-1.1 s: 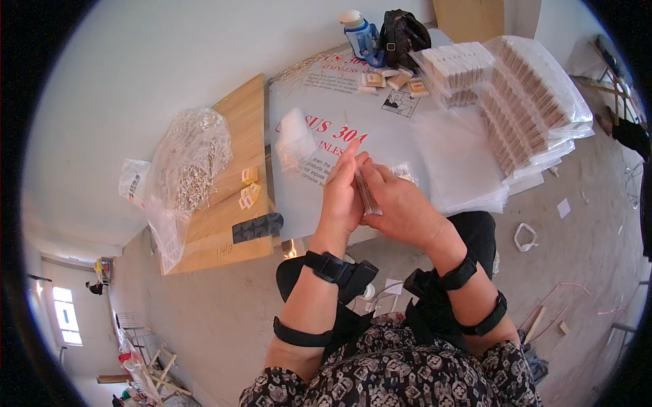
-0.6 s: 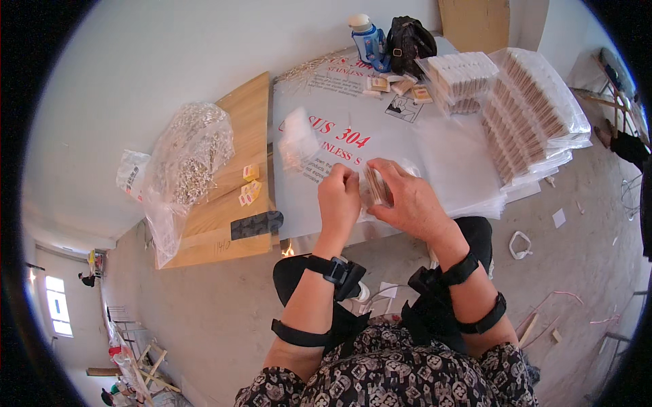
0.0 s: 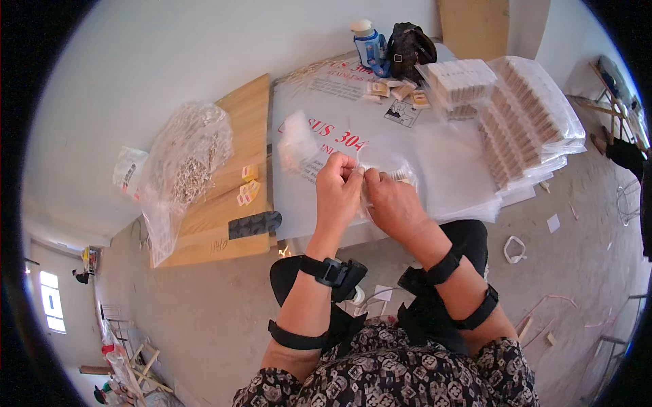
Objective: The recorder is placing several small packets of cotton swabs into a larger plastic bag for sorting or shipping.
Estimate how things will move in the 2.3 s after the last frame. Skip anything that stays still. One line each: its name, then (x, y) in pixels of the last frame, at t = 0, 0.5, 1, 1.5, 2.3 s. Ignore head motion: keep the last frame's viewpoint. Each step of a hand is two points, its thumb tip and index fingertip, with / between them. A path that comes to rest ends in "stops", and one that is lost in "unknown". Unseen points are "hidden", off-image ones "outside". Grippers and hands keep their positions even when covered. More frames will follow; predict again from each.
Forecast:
clear plastic bag with swab packets: (395, 173) (390, 169) (385, 181) (385, 187) (381, 197)
left hand: (358, 167)/(356, 168) (356, 166)/(354, 166) (371, 193)/(370, 167) (372, 208)/(368, 175) (356, 138)/(358, 129)
right hand: (375, 193)/(375, 183) (370, 197)/(365, 185) (393, 196)/(387, 178) (395, 194)/(389, 180) (402, 189)/(416, 170)

